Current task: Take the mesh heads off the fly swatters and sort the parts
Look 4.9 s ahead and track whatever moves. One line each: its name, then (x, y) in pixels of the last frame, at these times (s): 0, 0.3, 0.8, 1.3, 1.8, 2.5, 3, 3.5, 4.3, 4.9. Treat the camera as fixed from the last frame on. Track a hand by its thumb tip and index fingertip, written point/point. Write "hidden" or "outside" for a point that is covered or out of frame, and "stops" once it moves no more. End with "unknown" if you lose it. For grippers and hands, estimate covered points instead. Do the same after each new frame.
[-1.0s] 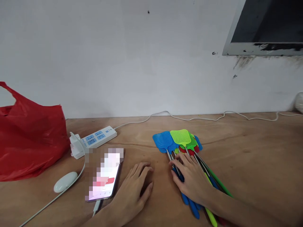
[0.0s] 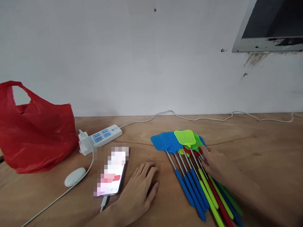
blue mesh swatter head: (202, 141) (202, 141) (202, 141) (202, 141) (202, 142) (195, 125) (171, 135) (203, 140) (205, 143) (211, 141)
green mesh swatter head: (196, 142) (196, 139) (171, 143) (164, 147) stops
blue handle grip: (234, 213) (234, 213) (234, 213) (234, 213) (233, 206) (237, 205) (223, 201) (157, 191) (151, 193) (153, 186)
green handle grip: (231, 199) (225, 199) (206, 203) (202, 197) stops
silver metal rod: hidden hidden hidden hidden (212, 168) (214, 160) (195, 164) (177, 166) (175, 172) (180, 164)
silver metal rod: (207, 165) (206, 165) (187, 168) (180, 166) stops
left hand: (155, 184)/(161, 174) (155, 184)/(161, 173) (156, 183)/(160, 173) (156, 184)/(162, 172) (156, 184)/(162, 173) (156, 184)/(161, 174) (156, 184)/(161, 177) (158, 178)/(160, 186) (165, 185)/(155, 202) (163, 181)/(158, 193)
right hand: (204, 158)/(198, 151) (202, 157)/(196, 149) (183, 163)/(179, 158) (204, 160)/(201, 157) (208, 164)/(202, 156) (204, 151)/(208, 148) (184, 148)/(185, 159) (184, 157)/(181, 160) (188, 156)/(189, 158) (192, 148)/(192, 153)

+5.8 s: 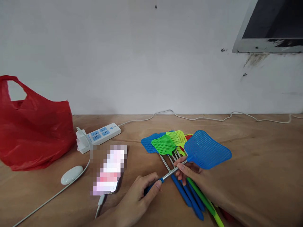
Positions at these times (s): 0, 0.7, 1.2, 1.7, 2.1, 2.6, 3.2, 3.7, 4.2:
blue mesh swatter head: (207, 150) (227, 136) (174, 136) (159, 153) (161, 164) (161, 164) (154, 160) (141, 162) (138, 161)
blue handle grip: (152, 187) (150, 186) (143, 170) (133, 167) (136, 170) (149, 182) hidden hidden (124, 172)
silver metal rod: (174, 170) (188, 153) (206, 184) (208, 199) (208, 195) (209, 192) (207, 191) stops
left hand: (163, 180)/(158, 196) (158, 172)/(149, 192) (156, 167)/(146, 178) (140, 160)/(143, 161) (149, 164)/(150, 167) (152, 180)/(159, 172) (162, 192)/(166, 170) (157, 184)/(158, 165) (155, 179)/(152, 173)
right hand: (178, 163)/(175, 166) (201, 146)/(201, 151) (186, 154)/(194, 168) (181, 168)/(192, 187) (181, 165)/(196, 185) (182, 158)/(194, 178) (183, 160)/(195, 177) (182, 160)/(193, 178) (181, 162)/(192, 179)

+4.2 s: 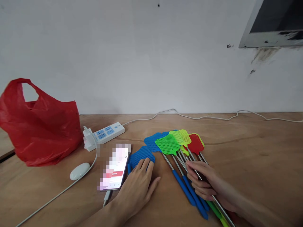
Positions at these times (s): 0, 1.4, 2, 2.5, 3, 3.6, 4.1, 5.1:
green mesh swatter head: (168, 144) (168, 144) (168, 144) (168, 144) (168, 144) (168, 144) (168, 144) (171, 139)
green handle grip: (214, 209) (214, 209) (214, 209) (214, 209) (214, 209) (214, 209) (214, 209) (230, 203)
silver metal rod: (210, 192) (192, 191) (185, 190) (186, 191) (186, 189) (154, 195) (150, 194) (150, 194)
silver metal rod: (182, 165) (182, 165) (182, 165) (182, 165) (182, 165) (182, 165) (182, 165) (196, 165)
left hand: (158, 177)/(156, 171) (154, 175)/(153, 162) (154, 174)/(155, 161) (151, 175)/(146, 170) (156, 179)/(151, 187) (153, 177)/(152, 184) (154, 177)/(152, 185) (157, 179)/(153, 188)
right hand: (184, 160)/(196, 178) (180, 166)/(181, 175) (177, 171)/(181, 178) (177, 171)/(181, 179) (179, 166)/(183, 150) (181, 169)/(177, 166) (182, 172)/(181, 173) (187, 156)/(183, 156)

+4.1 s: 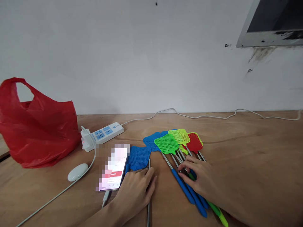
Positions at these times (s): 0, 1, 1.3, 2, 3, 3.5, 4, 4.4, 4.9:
green mesh swatter head: (167, 144) (170, 139) (182, 136) (210, 145) (211, 143) (210, 149) (214, 143) (216, 143) (217, 141)
green handle grip: (214, 209) (229, 201) (229, 200) (158, 186) (152, 193) (152, 196) (159, 185) stops
silver metal rod: (180, 162) (195, 164) (201, 164) (178, 168) (177, 171) (176, 177) (180, 165) (181, 164) (183, 163)
left hand: (153, 177)/(151, 184) (156, 179)/(152, 188) (157, 178)/(150, 189) (163, 188)/(166, 180) (166, 183)/(164, 205) (167, 188)/(164, 212) (164, 183)/(165, 174) (160, 181)/(166, 173) (163, 181)/(161, 189)
right hand: (181, 171)/(180, 172) (186, 155)/(182, 155) (191, 148)/(190, 158) (187, 161)/(181, 161) (189, 157)/(187, 159) (184, 165)/(180, 169) (197, 148)/(192, 156) (199, 147)/(196, 155) (200, 144)/(194, 151)

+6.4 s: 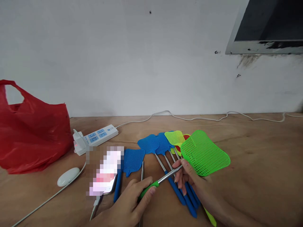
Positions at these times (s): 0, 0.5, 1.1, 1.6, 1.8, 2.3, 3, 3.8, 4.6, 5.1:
green mesh swatter head: (205, 153) (209, 155) (201, 138) (194, 139) (191, 140) (172, 141) (149, 168) (144, 163) (153, 160) (140, 156)
green handle grip: (148, 190) (150, 194) (146, 180) (131, 190) (125, 197) hidden hidden (119, 197) stops
silver metal rod: (170, 174) (173, 178) (182, 181) (180, 190) (180, 193) (197, 192) (201, 205) (200, 193) stops
left hand: (155, 190)/(153, 201) (159, 185)/(147, 208) (152, 179)/(155, 174) (135, 167)/(136, 165) (127, 169)/(130, 165) (143, 177)/(144, 183) (139, 170)/(146, 154) (137, 154)/(139, 160) (148, 170)/(151, 163) (130, 161)/(135, 154)
right hand: (180, 161)/(172, 170) (177, 168)/(173, 177) (187, 151)/(187, 163) (182, 155)/(181, 170) (180, 156)/(181, 173) (179, 159)/(185, 176) (171, 182)/(183, 197) (174, 166)/(183, 182) (173, 171)/(163, 167) (172, 166)/(167, 166)

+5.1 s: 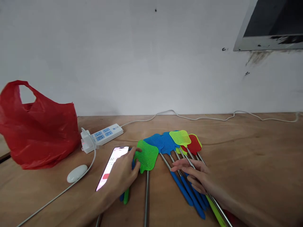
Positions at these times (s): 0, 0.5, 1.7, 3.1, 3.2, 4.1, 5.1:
bunch of colorful fly swatters: (183, 165) (183, 165) (183, 165) (183, 165) (183, 165) (183, 166) (194, 165)
green mesh swatter head: (146, 155) (143, 156) (140, 157) stops
silver metal rod: (147, 196) (147, 196) (147, 196) (151, 197) (151, 197) (153, 196) (158, 195)
silver metal rod: (208, 192) (208, 193) (151, 188) (154, 194) (154, 194) (156, 194) (161, 193)
left hand: (136, 160)/(140, 152) (152, 171)/(154, 159) (148, 176)/(145, 186) (156, 184)/(158, 186) (157, 184)/(159, 186) (149, 192)/(166, 185) (149, 190)/(168, 182)
right hand: (179, 165)/(174, 166) (180, 160)/(180, 176) (177, 173)/(171, 171) (178, 178)/(172, 177) (178, 179)/(172, 177) (177, 190)/(178, 190) (184, 173)/(181, 173)

